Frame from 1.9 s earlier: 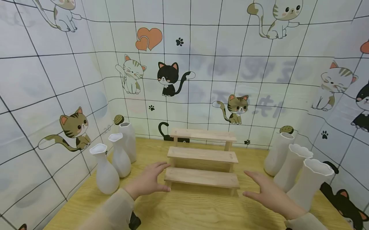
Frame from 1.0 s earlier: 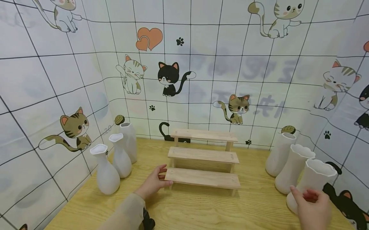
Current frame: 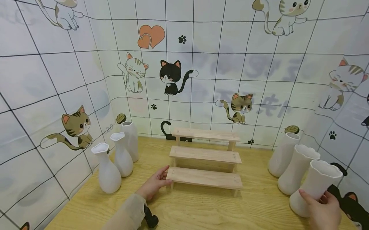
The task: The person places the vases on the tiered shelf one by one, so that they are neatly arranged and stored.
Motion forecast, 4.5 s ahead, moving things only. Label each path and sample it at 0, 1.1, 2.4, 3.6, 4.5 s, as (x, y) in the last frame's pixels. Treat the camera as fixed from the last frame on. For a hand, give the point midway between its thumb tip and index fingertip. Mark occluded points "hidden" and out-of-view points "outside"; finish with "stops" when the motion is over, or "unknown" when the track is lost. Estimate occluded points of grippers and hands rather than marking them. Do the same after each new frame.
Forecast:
white vase with wide scalloped rim: (314, 186) hidden (268, 164) (247, 158) (230, 157)

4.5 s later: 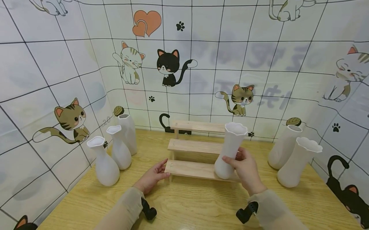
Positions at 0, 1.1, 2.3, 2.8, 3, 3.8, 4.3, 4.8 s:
white vase with wide scalloped rim: (229, 151) (219, 150) (215, 150) stops
left hand: (171, 166) (171, 166) (171, 166) (171, 166) (171, 166) (171, 166) (163, 159) (135, 157)
right hand: (231, 150) (221, 150) (215, 152) (216, 153) (219, 155) (239, 168) (238, 172) (238, 172)

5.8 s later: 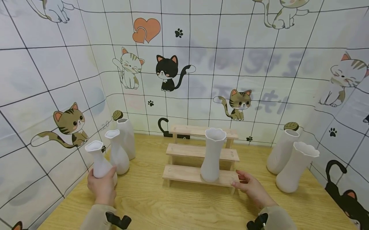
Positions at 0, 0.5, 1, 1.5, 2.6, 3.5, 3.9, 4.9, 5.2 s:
white narrow-necked bulb vase: (101, 166) (102, 166) (108, 165) (122, 160) (158, 154) (176, 152) (181, 152) (188, 154) (190, 154)
left hand: (106, 167) (106, 169) (113, 167) (127, 164) (164, 157) (182, 156) (187, 155) (193, 157) (195, 157)

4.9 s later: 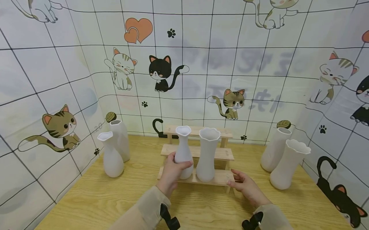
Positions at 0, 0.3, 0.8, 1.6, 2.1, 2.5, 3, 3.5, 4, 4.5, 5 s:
left hand: (188, 157) (190, 157) (191, 158) (182, 163) (143, 160) (119, 158) (109, 159) (113, 159) (114, 159) stops

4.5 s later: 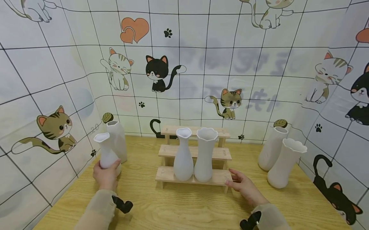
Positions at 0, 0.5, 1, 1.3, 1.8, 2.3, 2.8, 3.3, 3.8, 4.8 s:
white narrow-necked bulb vase: (108, 155) (110, 155) (119, 149) (126, 146) (141, 139) (157, 131) (167, 128) (172, 127) (175, 127) (177, 128)
left hand: (111, 160) (114, 159) (123, 155) (131, 151) (147, 144) (161, 137) (171, 134) (176, 135) (178, 135) (180, 136)

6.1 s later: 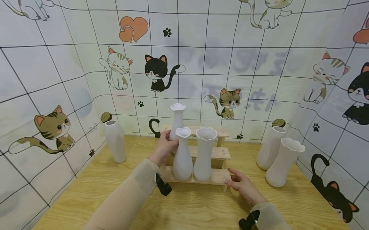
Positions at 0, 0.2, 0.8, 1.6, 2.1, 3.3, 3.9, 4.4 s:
left hand: (178, 136) (173, 135) (157, 152) (161, 170) stops
right hand: (229, 174) (229, 174) (228, 174) (228, 174) (246, 168) (283, 166) stops

